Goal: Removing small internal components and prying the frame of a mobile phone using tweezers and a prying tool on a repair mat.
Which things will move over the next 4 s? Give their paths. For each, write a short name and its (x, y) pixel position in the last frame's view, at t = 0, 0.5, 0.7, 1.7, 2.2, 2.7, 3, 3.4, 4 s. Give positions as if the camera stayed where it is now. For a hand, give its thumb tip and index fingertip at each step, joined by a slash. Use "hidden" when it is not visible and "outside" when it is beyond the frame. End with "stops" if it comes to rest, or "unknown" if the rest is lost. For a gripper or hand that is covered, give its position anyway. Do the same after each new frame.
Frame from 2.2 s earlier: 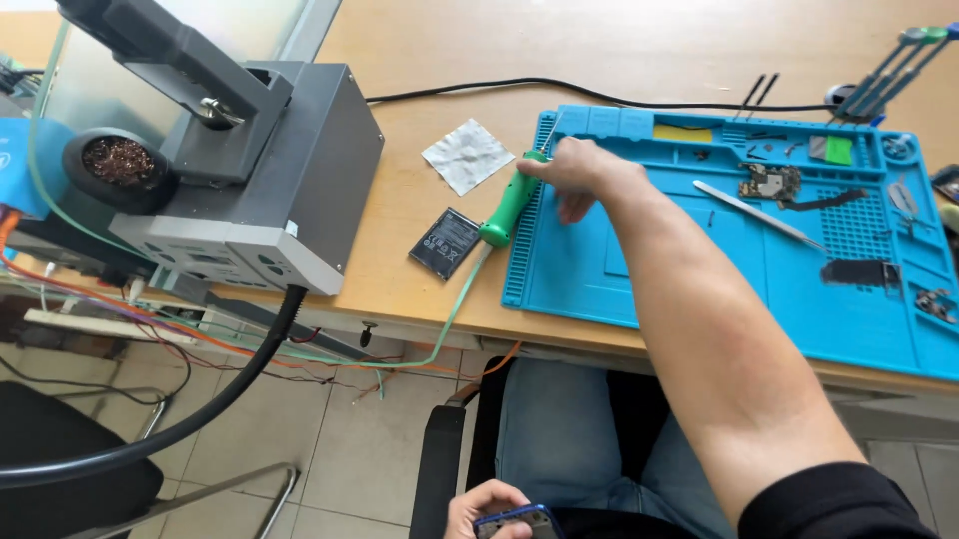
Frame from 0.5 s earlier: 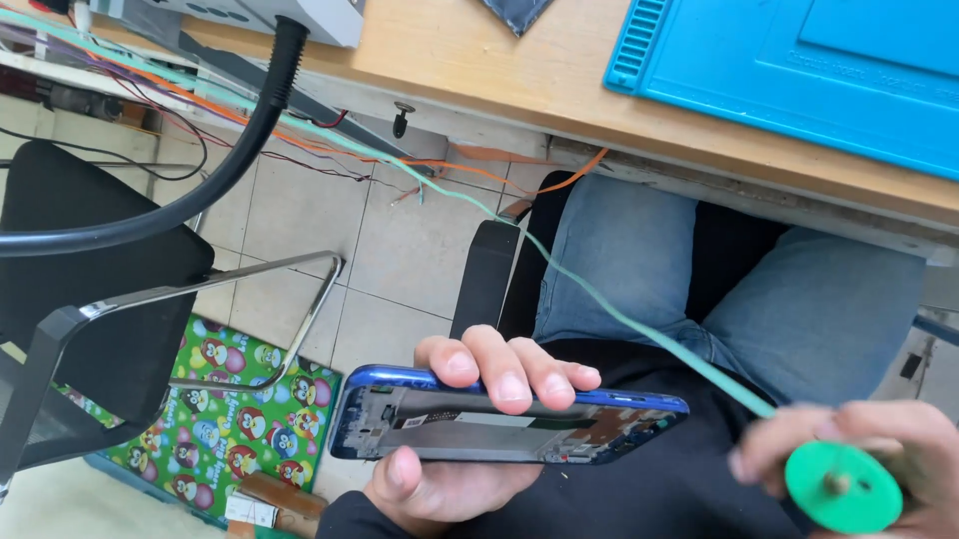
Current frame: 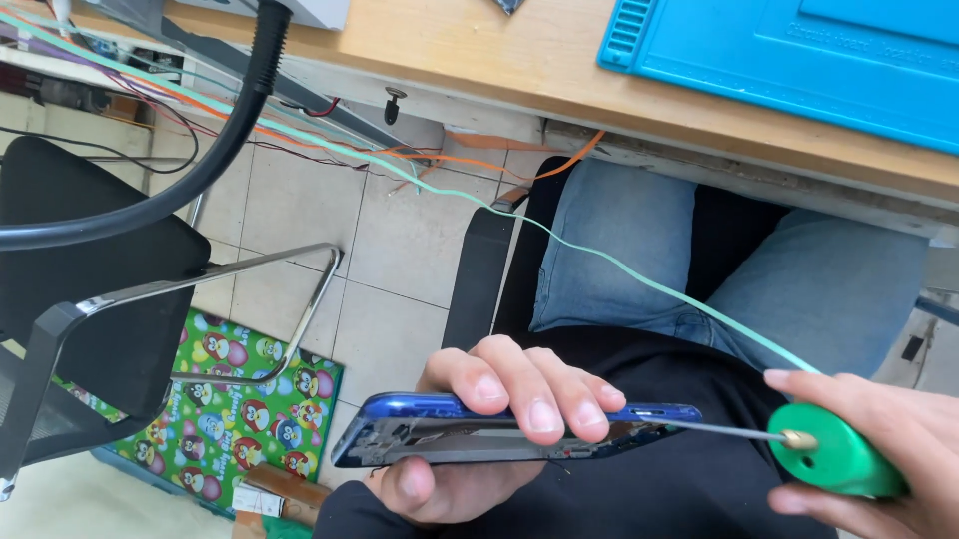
green rotary glue remover tool: (832, 451) (823, 451) (825, 456) (794, 448) (794, 447) (792, 444) (783, 440) (837, 418) (841, 414)
blue phone frame: (512, 430) (514, 439) (513, 436) (517, 424) (514, 419) (515, 414) (519, 410) (517, 405) (574, 460)
left hand: (418, 469)/(496, 408) (430, 474)/(501, 414) (432, 472)/(504, 414) (440, 452)/(513, 398) (432, 440)/(503, 383) (444, 437)/(518, 380) (447, 434)/(527, 380) (431, 415)/(493, 350) (394, 486)/(490, 496)
right hand: (774, 506)/(779, 378) (764, 485)/(774, 381) (762, 484)/(777, 385) (738, 476)/(750, 385) (736, 474)/(750, 384) (735, 472)/(747, 382) (726, 469)/(736, 379) (777, 449)/(793, 350) (799, 453)/(806, 344)

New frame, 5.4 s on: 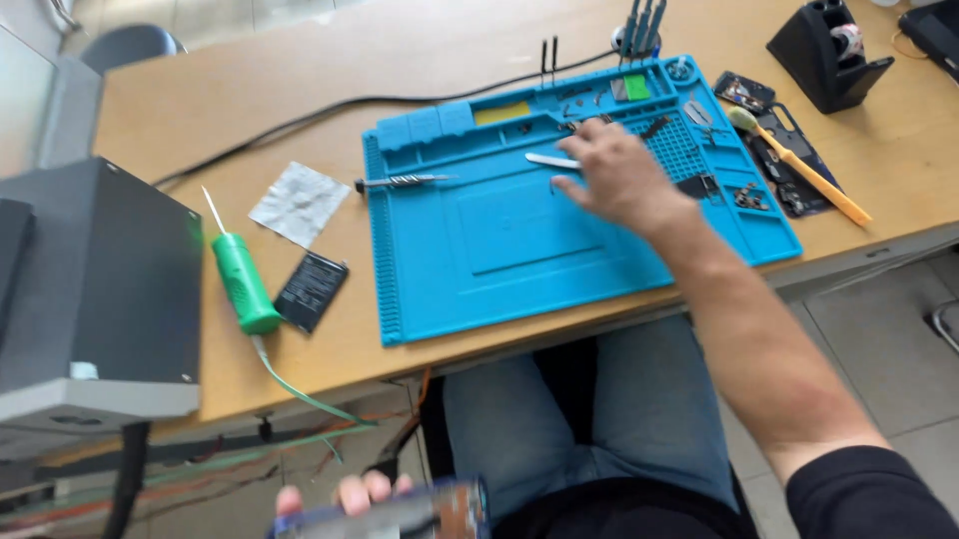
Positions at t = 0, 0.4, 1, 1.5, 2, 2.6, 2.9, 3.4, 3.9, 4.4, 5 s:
blue phone frame: (384, 515) (519, 263) (531, 266) stops
silver tweezers: (560, 162) (618, 149) (709, 275) (681, 282) (635, 221) (606, 226) (615, 238) (603, 229) (595, 236) (600, 229) (611, 243)
left hand: (300, 478)/(359, 500) (516, 248)/(466, 224) (563, 289)/(535, 249) (541, 273)/(549, 281) (518, 239)/(503, 219) (511, 233)/(505, 224) stops
right hand: (547, 188)/(548, 151) (629, 155)/(630, 150) (665, 298)/(665, 280) (624, 311)/(633, 285) (600, 235)/(603, 223) (583, 234)/(584, 227) (591, 249)/(586, 240) (580, 246)/(571, 231) (583, 252)/(564, 233) (582, 242)/(570, 233) (590, 253)/(582, 246)

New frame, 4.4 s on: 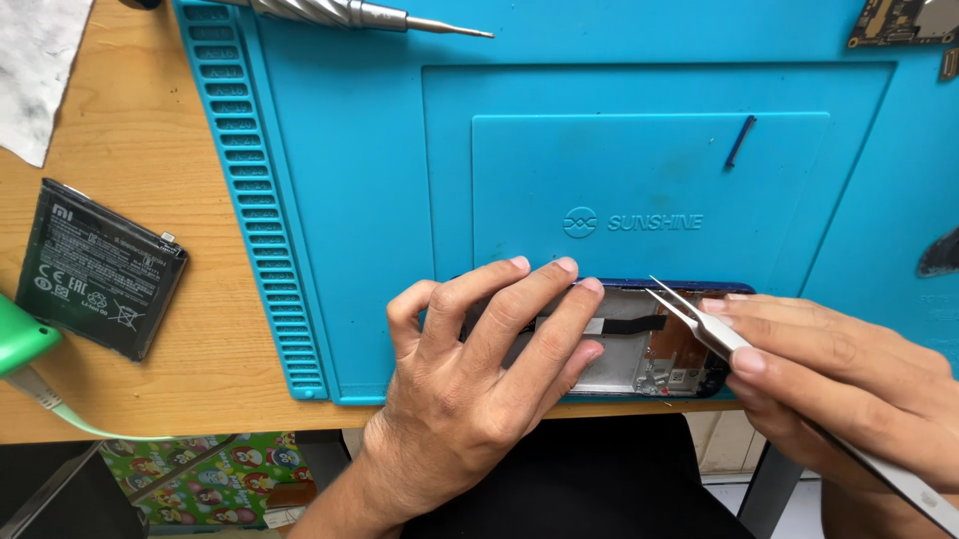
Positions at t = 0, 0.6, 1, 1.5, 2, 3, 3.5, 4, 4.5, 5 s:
silver tweezers: (806, 416) (795, 403) (794, 401) (791, 395) (746, 413) (792, 366) (736, 410) (798, 408) (742, 420) (736, 416)
right hand: (741, 392)/(727, 357) (731, 373)/(724, 350) (728, 368)/(720, 346) (732, 371)/(722, 344) (697, 410)/(696, 361) (748, 359)/(737, 328) (704, 412)/(697, 368) (747, 383)/(752, 358) (705, 407)/(699, 374) (701, 396)/(691, 379)

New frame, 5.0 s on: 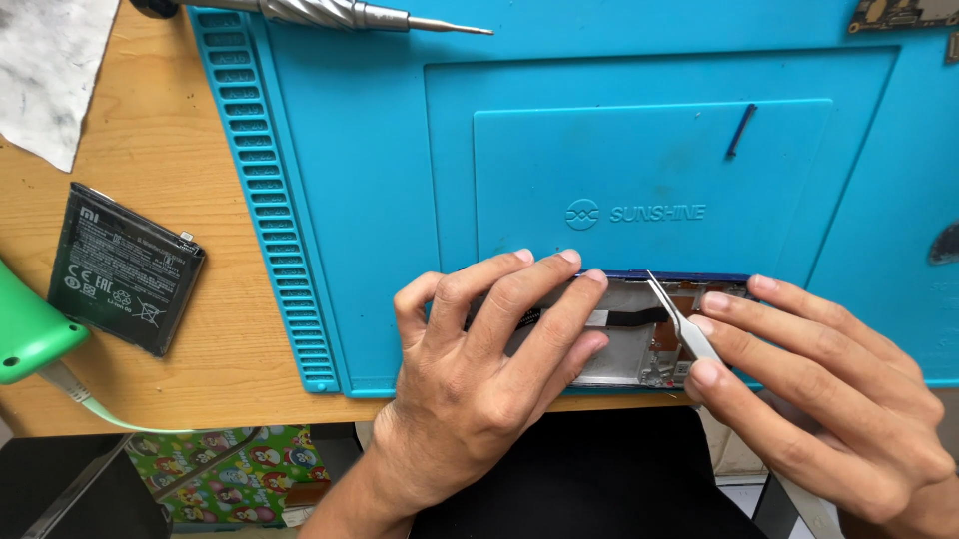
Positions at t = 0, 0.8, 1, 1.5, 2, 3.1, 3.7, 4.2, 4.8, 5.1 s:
silver tweezers: (734, 407) (749, 393) (737, 384) (726, 384) (847, 345) outside outside outside outside outside
left hand: (608, 329)/(597, 282) (680, 254)/(642, 278) (700, 270)/(643, 286) (694, 290)/(635, 305) (598, 243)/(656, 206) outside outside (813, 295)/(774, 228) (864, 102)/(877, 39) outside
right hand: (700, 388)/(689, 371) (746, 393)/(716, 380) (737, 396)/(707, 376) (728, 398)/(700, 373) (887, 379)/(824, 317) outside outside outside outside outside

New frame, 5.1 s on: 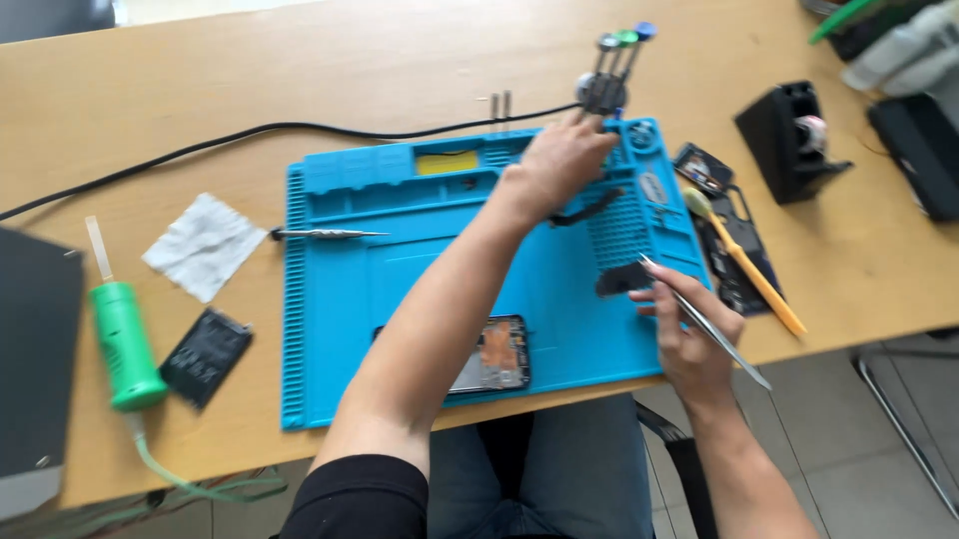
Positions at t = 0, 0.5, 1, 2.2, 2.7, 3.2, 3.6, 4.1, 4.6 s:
silver tweezers: (704, 322) (770, 331) (842, 362) (869, 395) (845, 398) (856, 394) (877, 394) (934, 412) outside
small green and gray card: (586, 148) (593, 153) hidden (750, 317) (756, 318) (749, 317) (762, 328) (767, 326) (774, 332)
left hand: (593, 169)/(602, 152) (577, 146)/(603, 155) (691, 258)/(709, 254) (749, 328)/(748, 341) (741, 323)/(737, 346) (741, 324)/(737, 347) (741, 332)/(743, 348) (744, 330)/(748, 341) (743, 335)/(750, 344)
right hand: (657, 286)/(647, 268) (729, 282)/(723, 262) (810, 313)/(815, 301) (809, 353)/(807, 348) (791, 353)/(787, 353) (790, 346)/(782, 349) (816, 347)/(807, 341) (939, 403)/(916, 378) (950, 514)/(939, 483)

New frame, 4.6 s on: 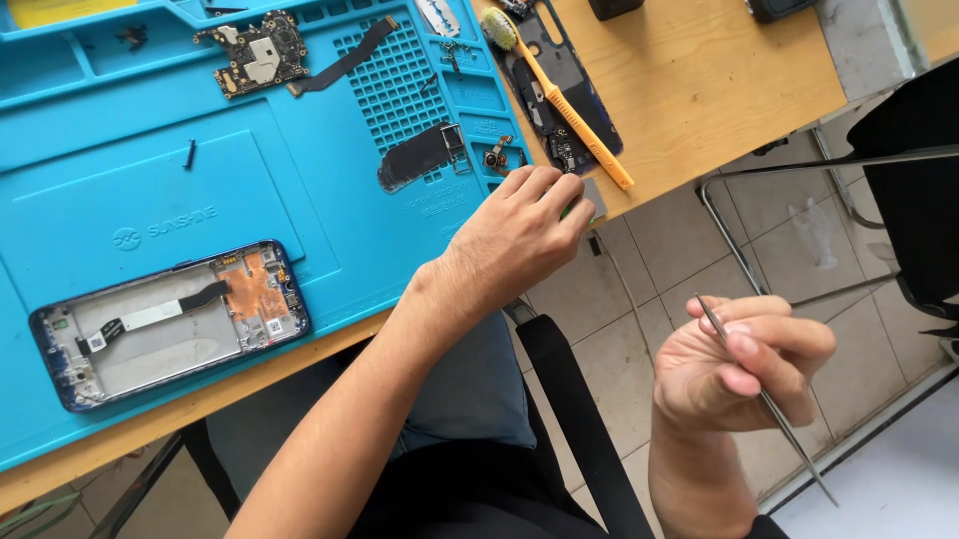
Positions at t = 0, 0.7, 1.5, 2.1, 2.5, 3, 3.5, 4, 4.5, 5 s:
blue phone frame: (169, 325) (169, 325) (214, 337) outside outside outside outside outside outside outside
silver tweezers: (766, 398) (633, 378) (471, 384) outside outside outside outside outside outside outside
small green and gray card: (590, 199) outside (127, 3) hidden hidden hidden hidden hidden hidden hidden
left hand: (563, 207)/(570, 217) outside (161, 378)/(81, 358) outside outside outside outside outside outside outside
right hand: (748, 386)/(741, 347) (608, 355)/(575, 336) (430, 370)/(407, 340) outside outside outside outside outside outside outside

